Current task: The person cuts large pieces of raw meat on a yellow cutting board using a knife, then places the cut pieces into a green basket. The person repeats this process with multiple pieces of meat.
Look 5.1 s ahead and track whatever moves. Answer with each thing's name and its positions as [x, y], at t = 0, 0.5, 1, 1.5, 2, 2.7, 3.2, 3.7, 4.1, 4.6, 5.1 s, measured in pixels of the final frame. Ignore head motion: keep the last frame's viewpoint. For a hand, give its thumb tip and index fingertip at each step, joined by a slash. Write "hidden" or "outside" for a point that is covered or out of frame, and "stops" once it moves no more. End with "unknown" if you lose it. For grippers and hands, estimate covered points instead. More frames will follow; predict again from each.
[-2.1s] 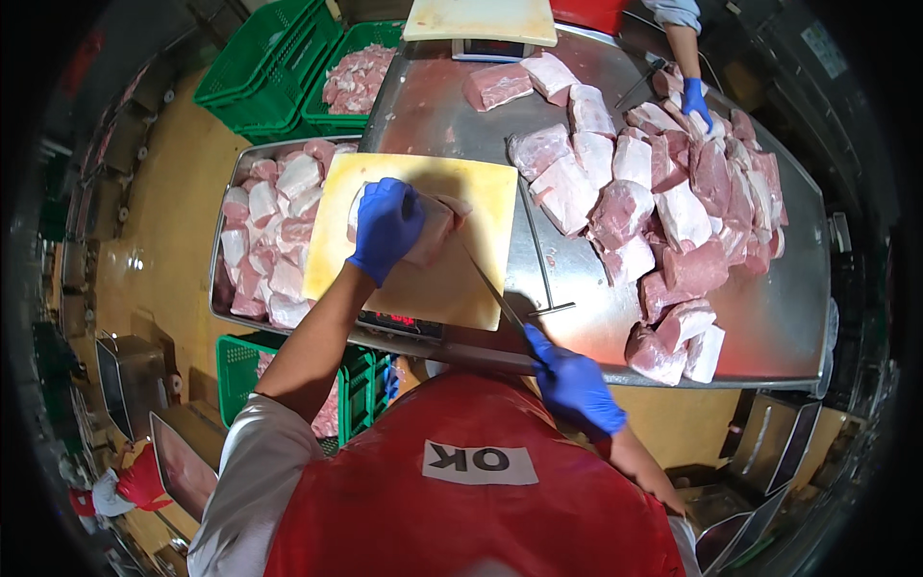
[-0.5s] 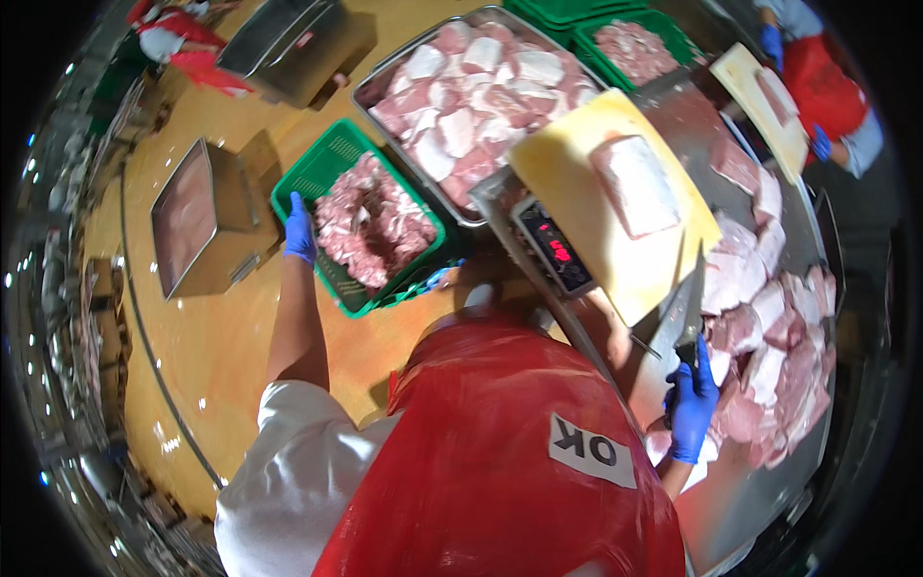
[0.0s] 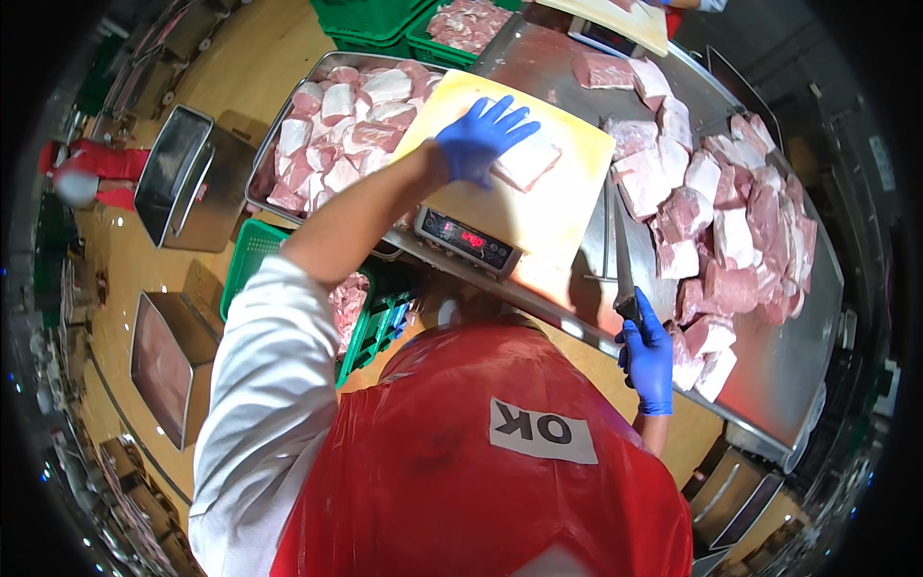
knife with black handle: [623, 267] [631, 304] [612, 270] [608, 270] [582, 181] [559, 154] [545, 142] [571, 227] [649, 324] [645, 254] [625, 244]
large fat-capped pork piece: [522, 156] [516, 147] [502, 153] stops
small meat trimming: hidden hidden hidden hidden hidden hidden hidden [549, 178] [566, 212] hidden hidden
left hand: [487, 178]/[529, 122] [516, 173]/[511, 101] [443, 147]/[422, 102] [440, 147]/[431, 119] [532, 146]/[539, 135] [531, 149]/[534, 136] [527, 149]/[529, 137] [524, 137]/[525, 128] [579, 191]/[586, 173] [482, 250]/[485, 240] [317, 318]/[291, 311]
right hand: [628, 327]/[637, 293] [620, 361]/[635, 332] [616, 331]/[625, 298] [612, 330]/[621, 297] [602, 232]/[599, 194] [583, 210]/[573, 176] [558, 208]/[558, 170] [585, 300]/[587, 262] [660, 366]/[664, 330] [652, 315]/[659, 281] [631, 295]/[637, 260]

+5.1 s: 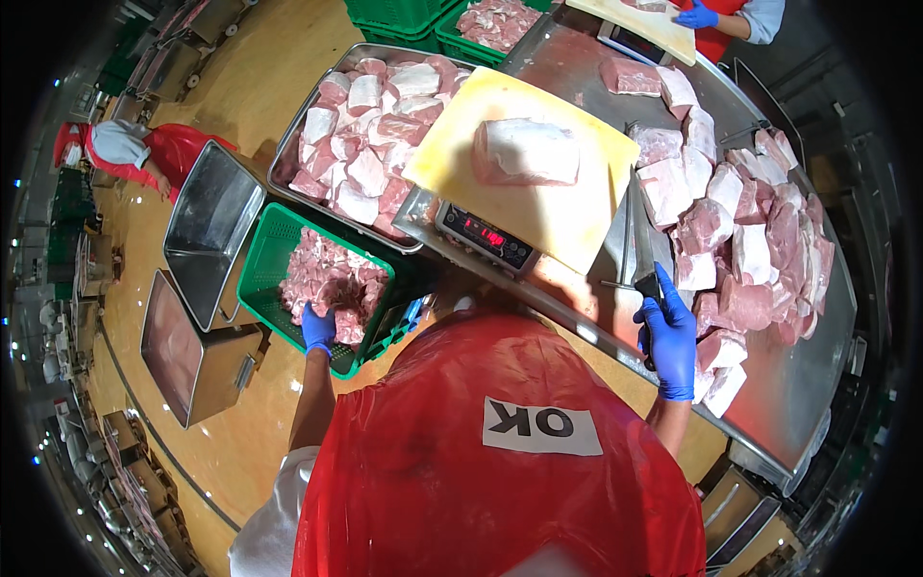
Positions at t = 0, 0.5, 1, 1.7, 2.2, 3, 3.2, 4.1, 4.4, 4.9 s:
knife with black handle: [645, 252] [636, 277] [591, 230] [613, 149] [552, 100] [607, 193] [602, 193] [578, 161] [561, 142] [562, 153]
large fat-capped pork piece: [526, 153] [526, 153] [531, 153] [534, 151] [530, 153] [521, 166] stops
left hand: [333, 306]/[307, 298] [360, 227]/[342, 211] [534, 158]/[542, 136] [519, 169]/[484, 142] [513, 163]/[501, 165] [541, 127]/[540, 127] [538, 131]/[540, 123] [540, 166]/[536, 147] stops
right hand: [647, 303]/[655, 269] [635, 339]/[646, 305] [590, 292]/[604, 256] [619, 209]/[616, 193] [564, 142]/[564, 137] [613, 244]/[615, 224] [615, 242]/[620, 214] [612, 211]/[595, 183] [595, 203]/[580, 166] [586, 208]/[577, 179]

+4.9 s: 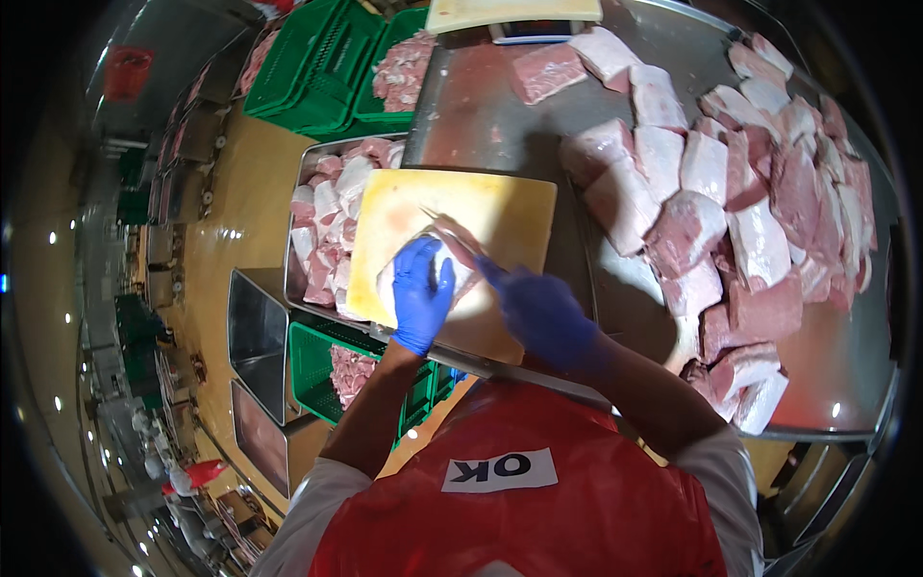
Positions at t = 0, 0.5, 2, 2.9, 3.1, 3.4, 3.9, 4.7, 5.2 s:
knife with black handle: [461, 242] [545, 310] [490, 291] [475, 253] [501, 315] [521, 313] [457, 270] [460, 262] [570, 338]
large fat-capped pork piece: [430, 274] [437, 269] [416, 282] [436, 274] [434, 278] [437, 273] [423, 295] [425, 288] [423, 283]
small red meat scrap: hidden hidden hidden hidden [483, 266] [512, 227] stops
left hand: [447, 262]/[436, 243] [444, 246]/[437, 228] [455, 266]/[451, 254] [457, 258]/[452, 242] [455, 254]/[448, 234] [461, 262]/[434, 216] [448, 263]/[446, 250] [447, 261]/[444, 247] [474, 269]/[477, 253]
right hand: [507, 291]/[491, 260] [602, 374]/[586, 339] [527, 357]/[516, 311] [492, 333]/[495, 284] [513, 386]/[519, 345] [527, 373]/[537, 335] [480, 337]/[479, 300] [477, 334]/[480, 294] [568, 404]/[583, 365]

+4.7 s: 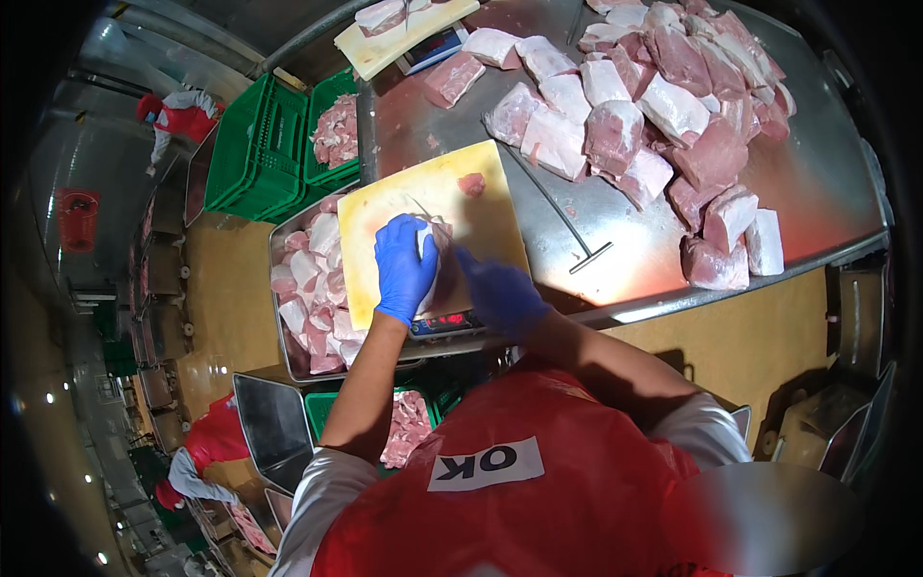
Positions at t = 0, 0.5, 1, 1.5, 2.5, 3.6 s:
knife with black handle: [440, 231] [561, 245] [600, 223] [520, 211] [514, 264] [455, 226]
large fat-capped pork piece: [418, 265] [415, 263] [411, 265] [411, 265] [412, 266] [429, 245]
left hand: [429, 239]/[422, 227] [454, 239]/[451, 224] [487, 199]/[487, 191] [396, 408]/[378, 407] [423, 307]/[385, 275] [438, 248]/[424, 230]
right hand: [481, 291]/[468, 253] [592, 305]/[586, 266] [627, 284]/[622, 245] [569, 248]/[551, 215] [552, 313]/[545, 275] [524, 249]/[489, 229]

